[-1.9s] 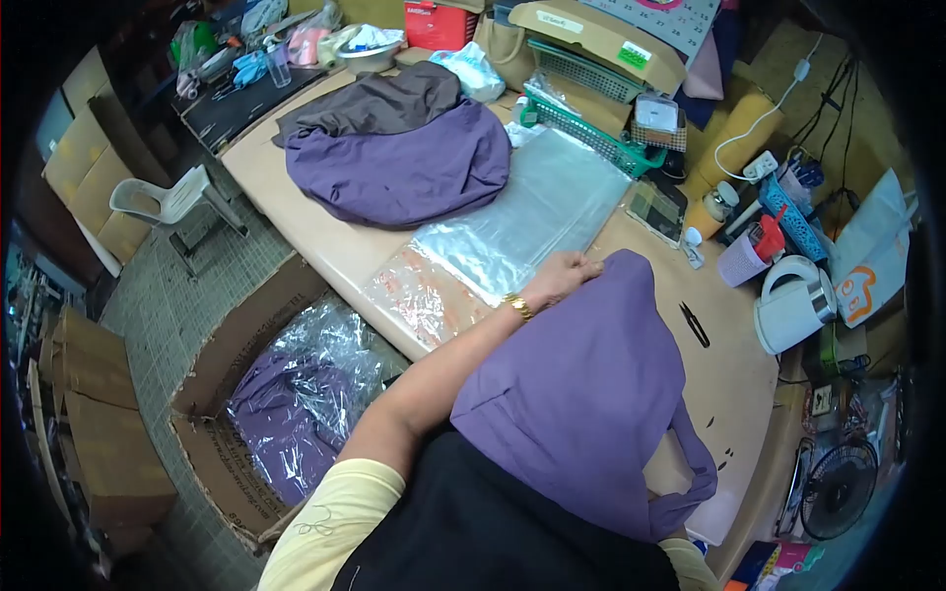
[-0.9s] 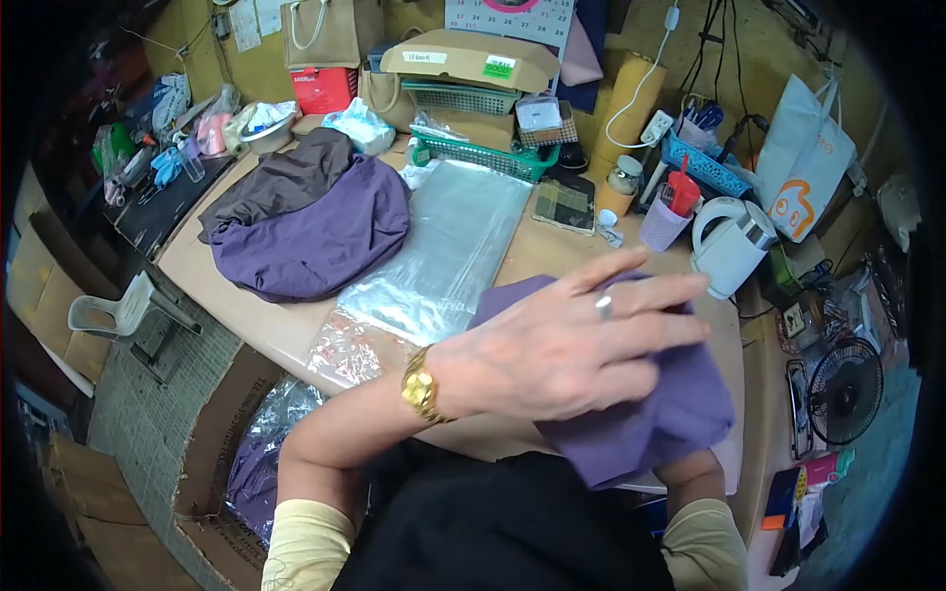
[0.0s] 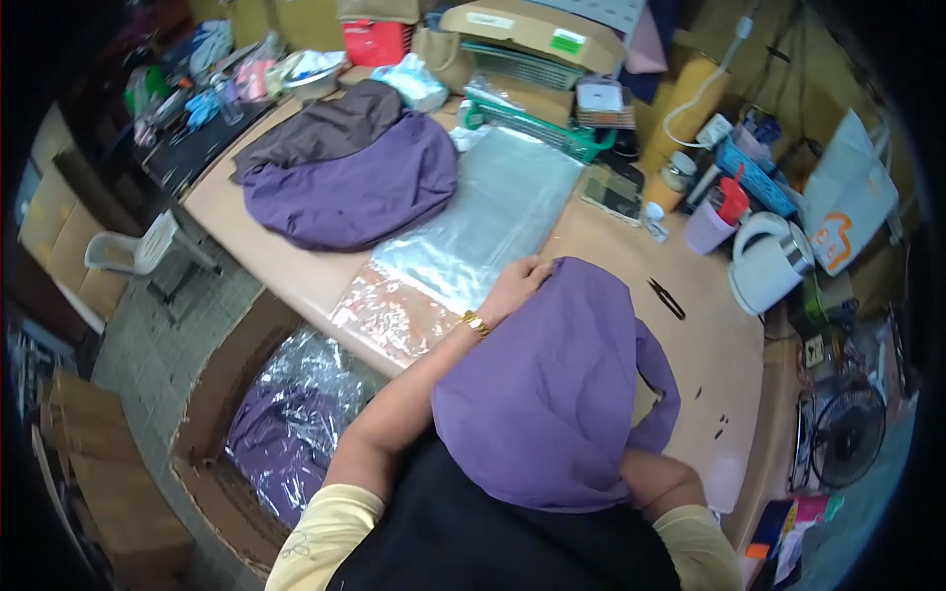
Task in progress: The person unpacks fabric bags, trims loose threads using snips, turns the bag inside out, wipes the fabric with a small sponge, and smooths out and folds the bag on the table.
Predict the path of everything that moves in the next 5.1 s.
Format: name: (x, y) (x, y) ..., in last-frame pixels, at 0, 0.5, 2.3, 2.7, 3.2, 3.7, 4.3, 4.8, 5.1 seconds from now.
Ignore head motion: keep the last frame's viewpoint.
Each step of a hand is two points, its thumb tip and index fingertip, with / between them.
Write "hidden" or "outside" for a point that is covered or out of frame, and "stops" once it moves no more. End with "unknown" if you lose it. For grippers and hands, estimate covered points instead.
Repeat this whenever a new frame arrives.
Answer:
purple fabric shoulder bag: (550, 387) (557, 400) (553, 252) (538, 280) (543, 279) (549, 274) (552, 273) (540, 276) (538, 276)
left hand: (548, 260)/(543, 273) (549, 255)/(540, 269) (493, 309)/(469, 301) (506, 330)/(495, 318) (517, 328)/(515, 309) (534, 345)/(548, 324) (565, 345)/(570, 335) (562, 343)/(555, 340) (561, 339)/(551, 339)

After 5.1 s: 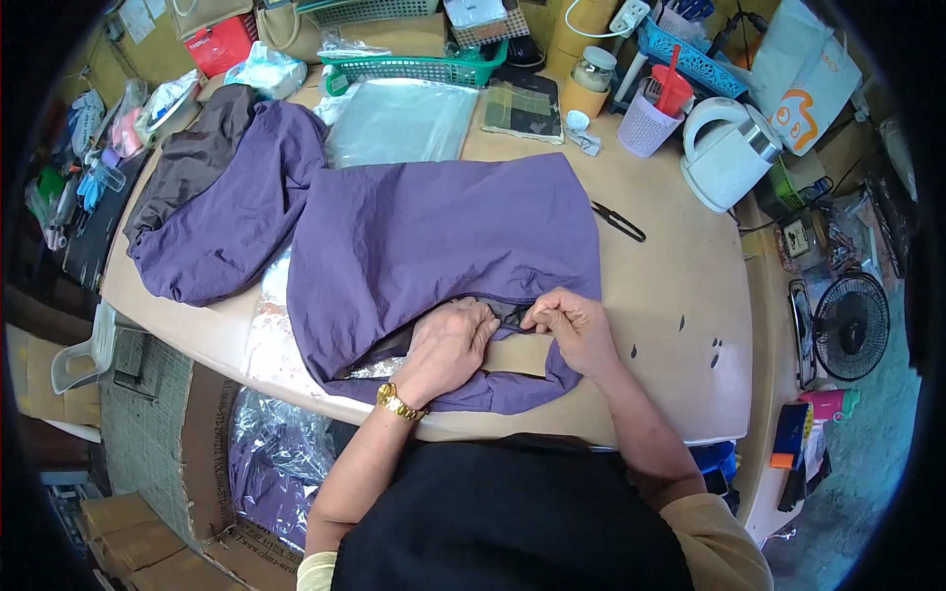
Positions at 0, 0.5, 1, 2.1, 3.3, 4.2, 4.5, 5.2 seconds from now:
purple fabric shoulder bag: (443, 251) (440, 253) (440, 254) (442, 254) (530, 223) (448, 208) (448, 206) (459, 277)
black thread snips: (619, 222) (619, 222) (619, 222) (525, 330) (407, 51) (616, 216) stops
left hand: (494, 320)/(483, 322) (495, 331)/(501, 317) (506, 320)/(498, 325) (496, 310)/(492, 318) (261, 379)/(260, 376) (424, 317)/(431, 306) (416, 313)/(419, 312) (250, 271)/(240, 244)
right hand: (534, 310)/(530, 319) (534, 303)/(533, 315) (575, 258)/(575, 242) (520, 340)/(544, 334) (396, 133)/(393, 92) (498, 299)/(492, 293) (489, 313)/(479, 307) (592, 173)/(609, 155)

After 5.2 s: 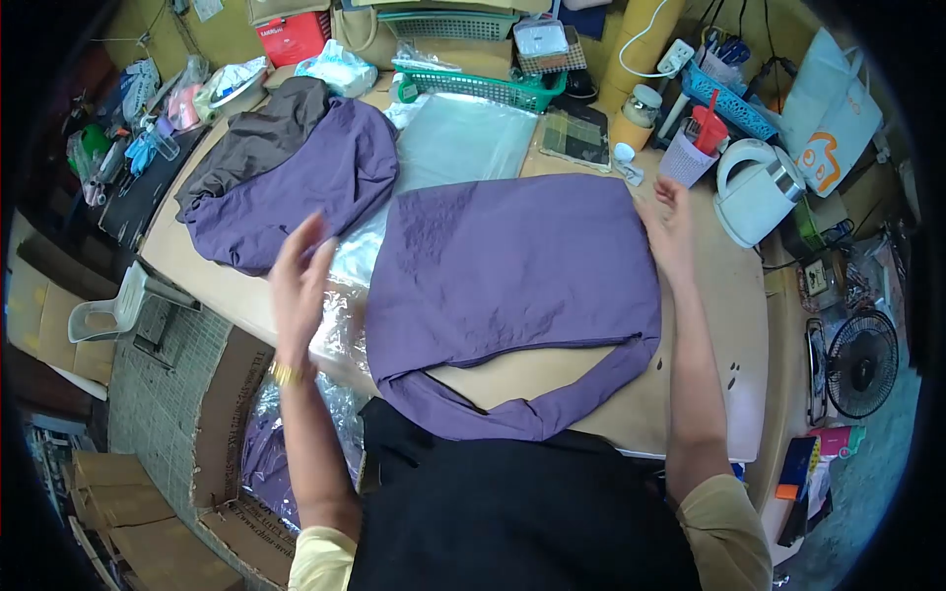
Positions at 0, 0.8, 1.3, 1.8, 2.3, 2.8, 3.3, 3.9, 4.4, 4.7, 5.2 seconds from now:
purple fabric shoulder bag: (514, 278) (487, 244) (496, 246) (497, 246) (496, 253) (499, 248) (521, 237) (526, 240) (512, 248) (506, 241) (495, 255)
left hand: (330, 241)/(321, 216) (486, 342)/(494, 300) (489, 318)/(493, 291) (492, 328)/(490, 314) (509, 322)/(505, 309) (518, 318)/(522, 297) (444, 350)/(433, 344) (469, 351)/(460, 360) (471, 357)/(458, 356) (411, 348)/(412, 339) (539, 333)/(544, 295)
right hand: (637, 198)/(652, 184) (521, 356)/(511, 323) (512, 364)/(518, 305) (532, 326)/(534, 317) (515, 371)/(516, 330) (520, 372)/(513, 329) (540, 317)/(542, 303) (484, 366)/(500, 343) (485, 361)/(493, 355) (556, 334)/(563, 314) (618, 292)/(620, 306)

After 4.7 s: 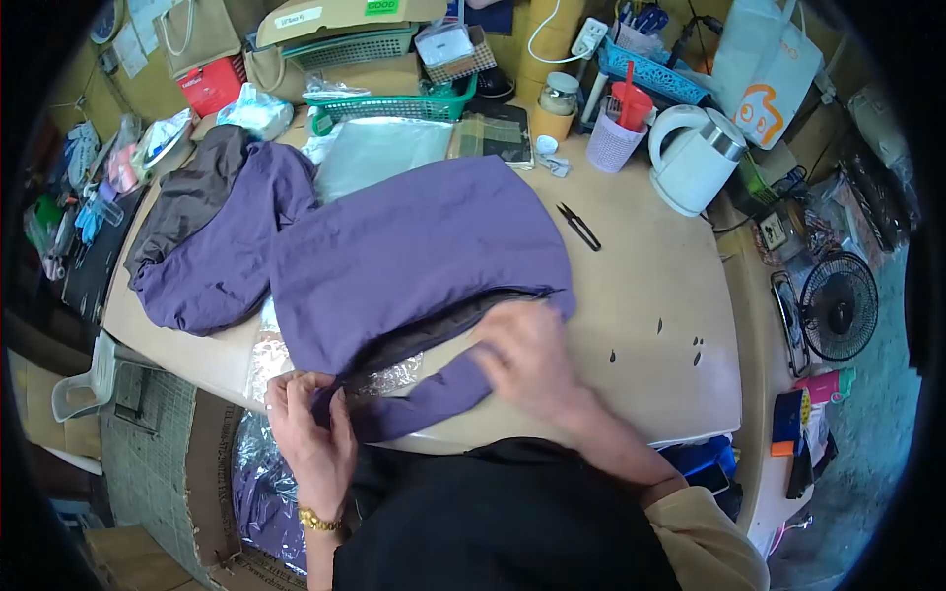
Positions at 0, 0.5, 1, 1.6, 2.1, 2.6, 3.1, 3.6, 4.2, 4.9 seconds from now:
purple fabric shoulder bag: (421, 266) (419, 279) (417, 280) (418, 285) (424, 291) (404, 290) (422, 277) (421, 266) (421, 278) (408, 269)
left hand: (340, 392)/(336, 384) (471, 352)/(469, 313) (510, 328)/(508, 323) (506, 328)/(518, 316) (519, 335)/(531, 327) (455, 370)/(480, 336) (422, 334)/(413, 330) (422, 239)/(423, 220) (437, 333)/(437, 314) (442, 295)/(443, 281)
right hand: (485, 352)/(486, 332) (546, 296)/(552, 310) (543, 306)/(555, 323) (555, 287)/(562, 282) (541, 269)/(548, 260) (498, 384)/(489, 365) (440, 399)/(441, 344) (451, 398)/(440, 352) stops

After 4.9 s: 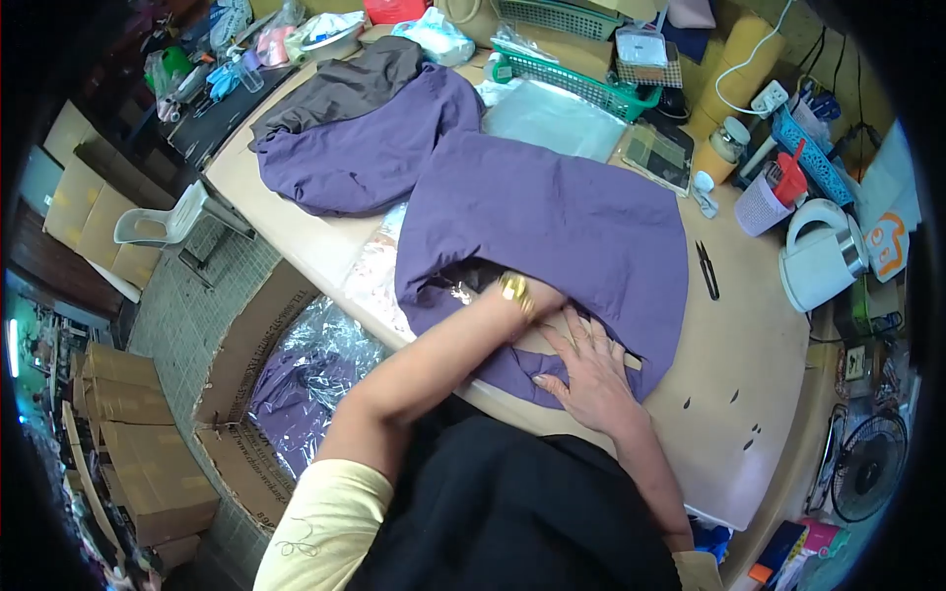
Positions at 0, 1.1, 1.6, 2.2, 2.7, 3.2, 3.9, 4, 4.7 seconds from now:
purple fabric shoulder bag: (547, 236) (601, 260) (605, 260) (591, 290) (591, 290) (581, 253) (572, 253) (570, 252) (564, 250)
small pale blue wiping sponge: (705, 202) (705, 202) (705, 202) (705, 202) (705, 202) (648, 247) (555, 311) (547, 319) (557, 313)
left hand: (571, 275)/(575, 262) (496, 333)/(498, 327) (506, 340)/(494, 333) (465, 222)/(452, 171) (560, 265)/(570, 254) (558, 319)/(569, 280) (539, 313)/(546, 279) stops
right hand: (541, 376)/(549, 326) (520, 341)/(530, 330) (541, 345)/(543, 343) (725, 265)/(728, 255) (712, 210)/(713, 203) (665, 236)/(664, 225) (569, 316)/(564, 313) (561, 326)/(555, 321) (568, 327)/(562, 321)

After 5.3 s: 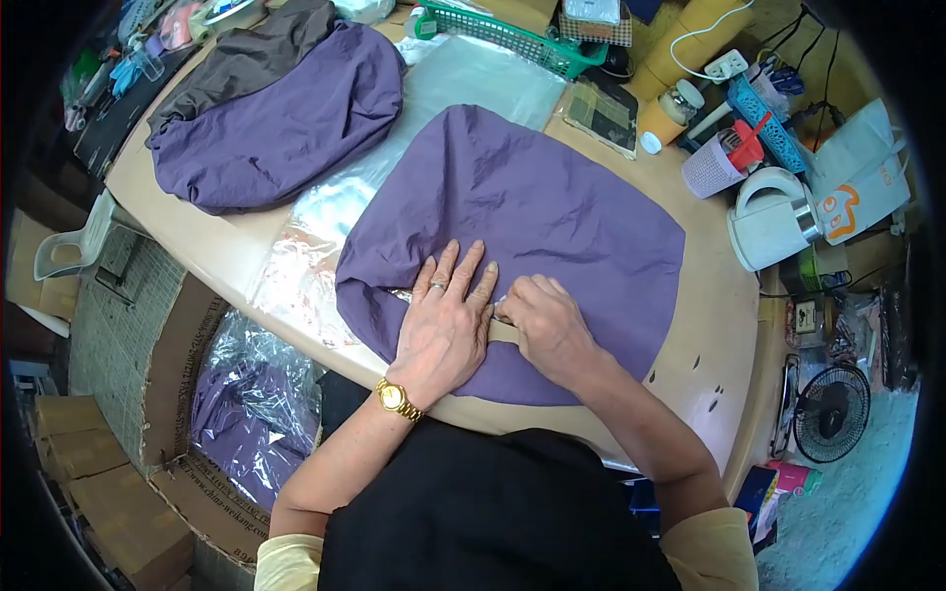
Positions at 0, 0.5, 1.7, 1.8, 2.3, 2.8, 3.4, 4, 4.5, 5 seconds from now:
purple fabric shoulder bag: (514, 233) (521, 239) (520, 253) (519, 253) (527, 256) (534, 260) (559, 266) (551, 266) (575, 260) (566, 249)
small pale blue wiping sponge: (501, 310) hidden hidden hidden hidden hidden (594, 338) (583, 316) (502, 336) hidden
left hand: (486, 304)/(492, 263) (480, 313)/(493, 276) (500, 298)/(481, 290) (500, 296)/(481, 290) (500, 289)/(480, 285) (499, 292)/(484, 285) (361, 312)/(368, 329) (519, 379)/(528, 320) (451, 342)/(428, 342) (429, 314)/(437, 298)
right hand: (520, 318)/(512, 316) (562, 323)/(559, 323) (529, 340)/(525, 337) (525, 338)/(521, 335) (509, 333)/(510, 333) (527, 330)/(529, 332) (602, 321)/(597, 318) (594, 307)/(590, 305) (517, 315)/(504, 305) (466, 333)/(471, 320)

